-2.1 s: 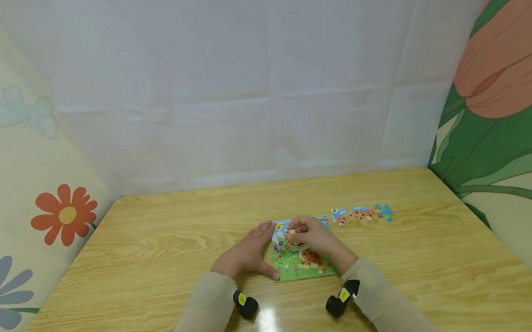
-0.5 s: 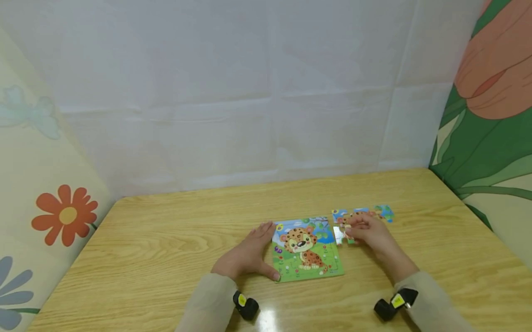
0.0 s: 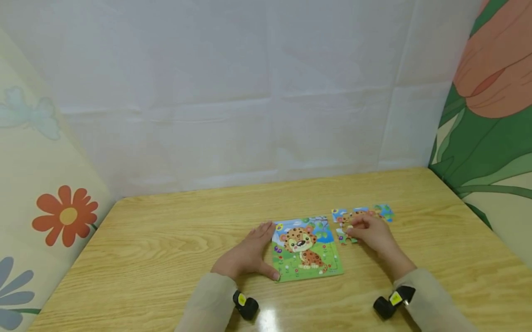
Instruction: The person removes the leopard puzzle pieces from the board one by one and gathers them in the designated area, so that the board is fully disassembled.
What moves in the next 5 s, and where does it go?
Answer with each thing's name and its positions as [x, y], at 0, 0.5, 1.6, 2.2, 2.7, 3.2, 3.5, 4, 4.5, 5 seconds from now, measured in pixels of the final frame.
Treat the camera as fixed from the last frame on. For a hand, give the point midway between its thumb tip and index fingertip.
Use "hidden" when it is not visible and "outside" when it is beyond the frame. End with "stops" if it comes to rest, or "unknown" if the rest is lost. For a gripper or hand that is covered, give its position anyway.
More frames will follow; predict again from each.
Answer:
right hand: [330, 226] [331, 228] [319, 219] [291, 232] [282, 241] [282, 242] [282, 242] [282, 241] [282, 240] [283, 235]

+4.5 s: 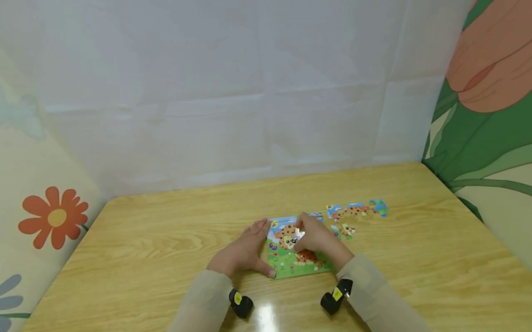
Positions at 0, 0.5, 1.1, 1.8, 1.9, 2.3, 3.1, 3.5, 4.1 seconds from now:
puzzle piece with leopard nose: [298, 236] [300, 234] [303, 232] [317, 228] [321, 226] [333, 225] [359, 224] [367, 227] [365, 228]
right hand: [277, 237] [278, 232] [284, 223] [300, 215] [304, 214] [315, 213] [338, 213] [347, 215] [347, 219]

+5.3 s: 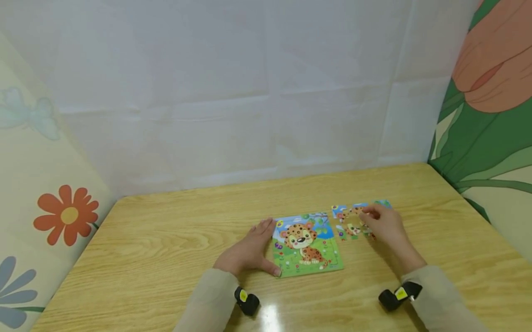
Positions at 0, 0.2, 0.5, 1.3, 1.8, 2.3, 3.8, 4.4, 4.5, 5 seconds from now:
blue and green edge puzzle piece: [325, 237] [325, 237] [325, 237] [325, 237] [325, 237] [321, 235] [316, 238] [323, 232] [324, 230] [342, 222]
right hand: [343, 212] [333, 215] [316, 222] [299, 237] [297, 238] [295, 239] [298, 239] [302, 223] [306, 220] [327, 209]

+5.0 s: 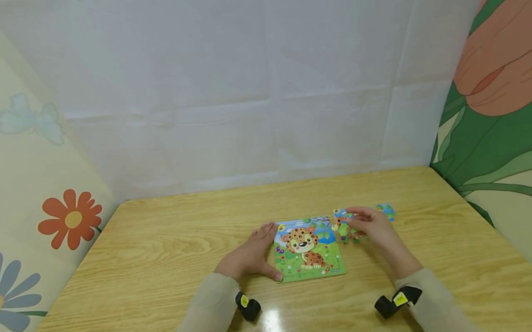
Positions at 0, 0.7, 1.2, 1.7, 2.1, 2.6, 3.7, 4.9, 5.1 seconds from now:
blue and green edge puzzle piece: [343, 227] [377, 225] [391, 227] stops
right hand: [328, 213] [359, 212] [373, 217] [376, 219] [378, 221] [378, 222] [368, 208] [291, 243] [283, 249]

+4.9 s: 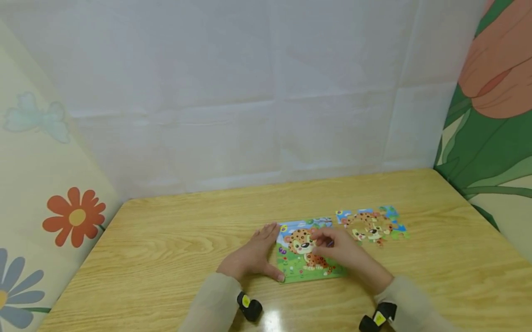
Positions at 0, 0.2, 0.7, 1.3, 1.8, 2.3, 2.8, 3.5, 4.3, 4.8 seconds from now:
green grass corner puzzle piece: [293, 267] [293, 267] [293, 267] [293, 267] [293, 267] [293, 267] [291, 264] [293, 264] [316, 256] [333, 258]
right hand: [293, 244] [285, 250] [277, 259] [276, 263] [276, 263] [276, 262] [274, 260] [275, 250] [295, 241] [313, 243]

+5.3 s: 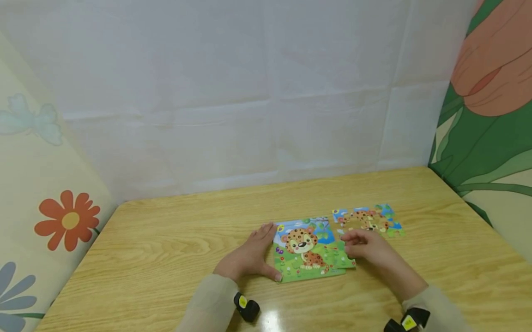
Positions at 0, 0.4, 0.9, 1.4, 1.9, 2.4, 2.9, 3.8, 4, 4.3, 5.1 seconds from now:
green grass corner puzzle piece: [344, 257] [355, 258] [355, 258] [354, 258] [355, 252] stops
right hand: [324, 243] [334, 243] [335, 245] [336, 243] [327, 237] [309, 244] [292, 253] [285, 261] stops

